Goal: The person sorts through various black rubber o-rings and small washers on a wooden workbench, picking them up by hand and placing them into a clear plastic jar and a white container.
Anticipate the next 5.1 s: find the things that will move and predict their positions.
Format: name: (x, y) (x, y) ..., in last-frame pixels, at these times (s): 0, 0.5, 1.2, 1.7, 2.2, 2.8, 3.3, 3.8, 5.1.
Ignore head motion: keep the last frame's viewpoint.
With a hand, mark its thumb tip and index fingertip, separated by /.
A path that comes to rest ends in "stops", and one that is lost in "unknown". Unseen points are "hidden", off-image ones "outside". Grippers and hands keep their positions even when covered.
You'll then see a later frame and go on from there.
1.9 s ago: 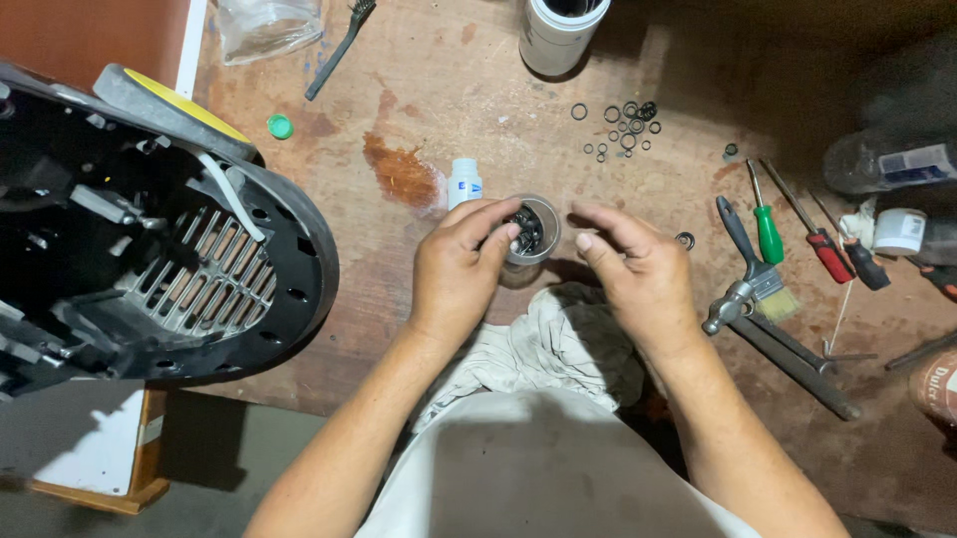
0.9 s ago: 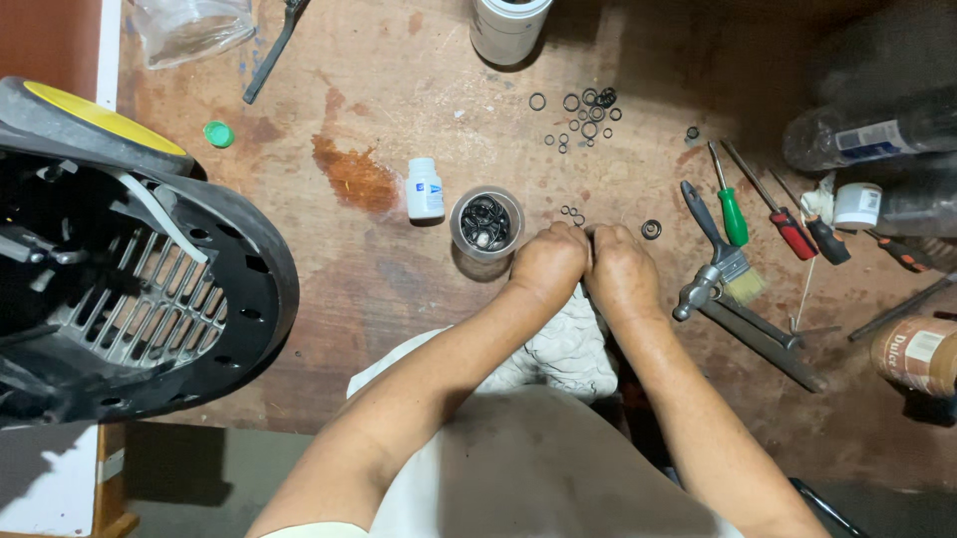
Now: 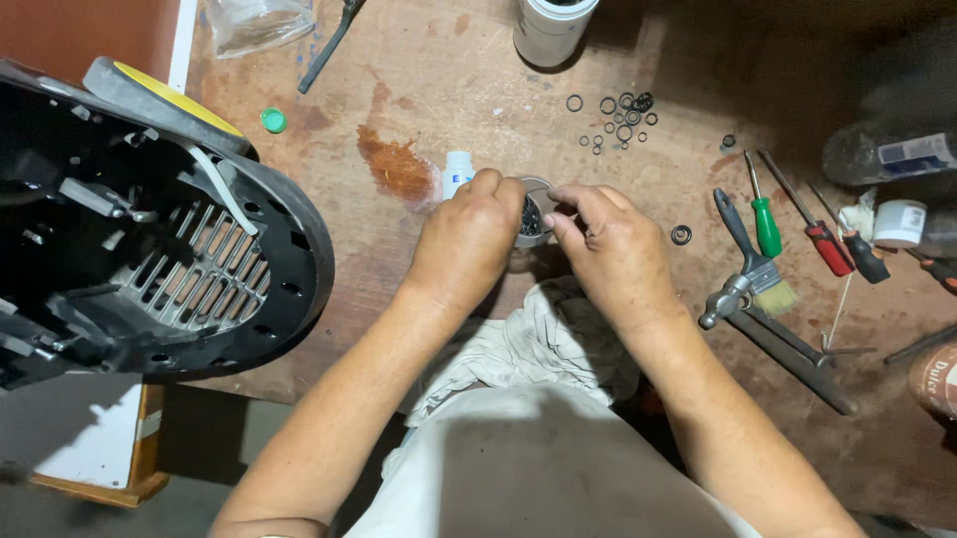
left hand: (500, 203)/(506, 202) (523, 206)/(528, 212) (520, 208)/(523, 191) (432, 294)/(429, 281) (428, 312)/(401, 291) stops
right hand: (549, 217)/(551, 195) (630, 241)/(640, 223) (605, 228)/(619, 226) (606, 195)/(606, 175) (620, 262)/(618, 248) (562, 212)/(552, 198) (605, 263)/(606, 246) (611, 236)/(613, 225) (592, 185)/(582, 171)

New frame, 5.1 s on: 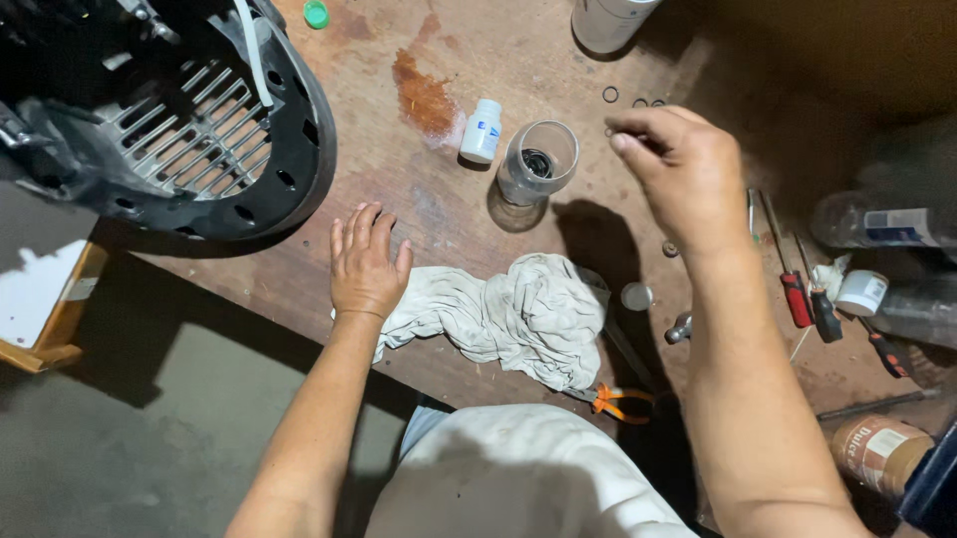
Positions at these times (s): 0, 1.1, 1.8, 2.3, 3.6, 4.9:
small white plastic bottle: (481, 131) (481, 131) (481, 131) (481, 131) (506, 102) (573, 102)
thick round black seal: (670, 248) (679, 240) (539, 146) hidden hidden hidden
small thin black o-ring: hidden hidden hidden hidden (624, 151) (585, 85)
left hand: (408, 245)/(392, 220) (407, 244)/(391, 219) (406, 246)/(390, 222) (405, 246)/(391, 219) (515, 126)/(505, 91) (422, 144)/(422, 119)
right hand: (613, 142)/(608, 124) (669, 246)/(680, 245) (547, 153)/(548, 148) (731, 155)/(735, 139) (632, 153)/(631, 149) (587, 95)/(593, 80)

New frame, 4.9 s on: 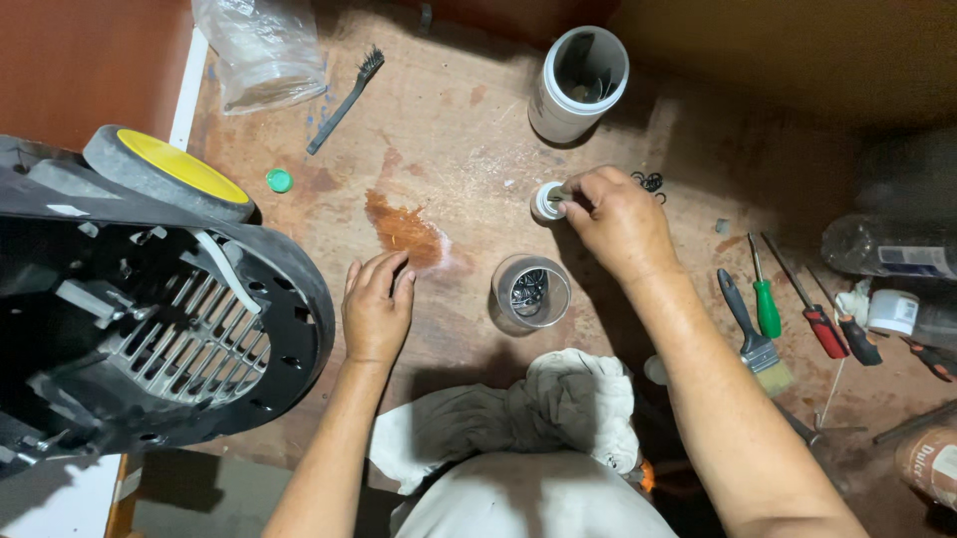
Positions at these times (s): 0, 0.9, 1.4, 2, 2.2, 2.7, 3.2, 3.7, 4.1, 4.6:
bunch of black o-rings: (652, 182) (652, 182) (652, 182) (652, 182) (641, 199) (629, 199) (565, 193) hidden hidden hidden
few black o-rings: hidden (615, 187) (577, 201) hidden hidden hidden hidden hidden hidden hidden
left hand: (412, 276)/(407, 254) (403, 255)/(375, 233) stops
right hand: (564, 208)/(567, 190) (613, 194)/(618, 182) (578, 202)/(580, 187) (658, 206)/(674, 176) (618, 226)/(641, 177) (623, 210)/(631, 198) (566, 200)/(574, 185) (638, 196)/(642, 179) (593, 235)/(609, 193) (601, 216)/(605, 206)

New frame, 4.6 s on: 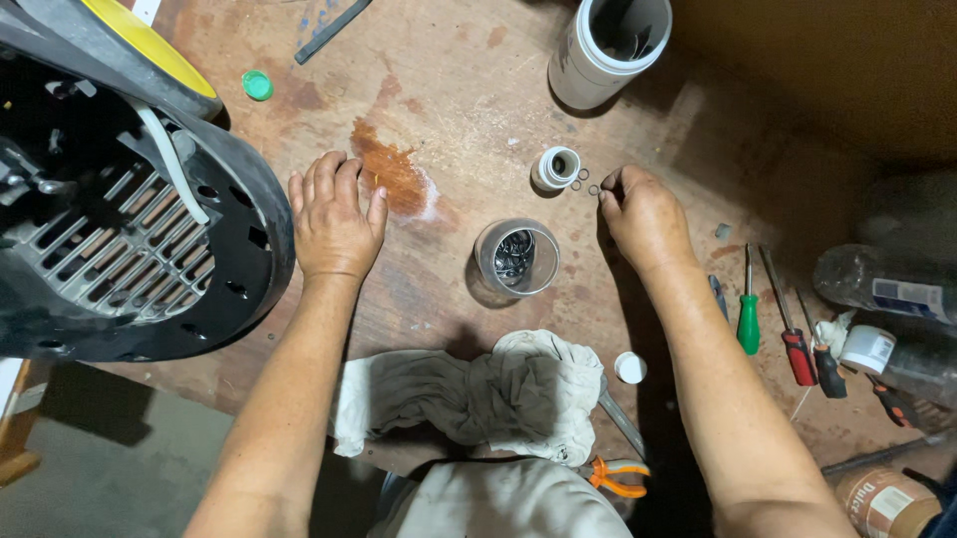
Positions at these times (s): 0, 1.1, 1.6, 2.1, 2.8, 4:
small black o-ring: hidden (617, 192) (618, 126) (618, 126) (618, 126) (635, 116)
small black rubber ring: hidden hidden hidden (614, 227) (569, 160) hidden
right hand: (601, 196)/(608, 187) (624, 201)/(634, 204) (638, 150)/(638, 137) (609, 241)/(621, 220) (572, 170)/(575, 155) (630, 131)/(625, 106)

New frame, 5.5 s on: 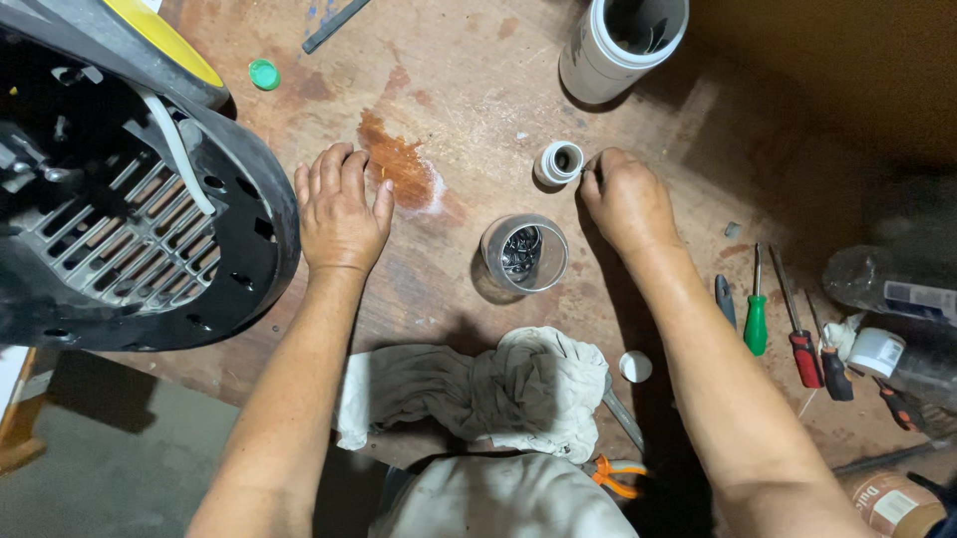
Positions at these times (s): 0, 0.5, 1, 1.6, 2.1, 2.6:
right hand: (587, 175)/(601, 176) (568, 167)/(574, 159) (640, 196)/(646, 186) (606, 208)/(615, 201) (588, 199)/(592, 179) (596, 194)/(608, 190)

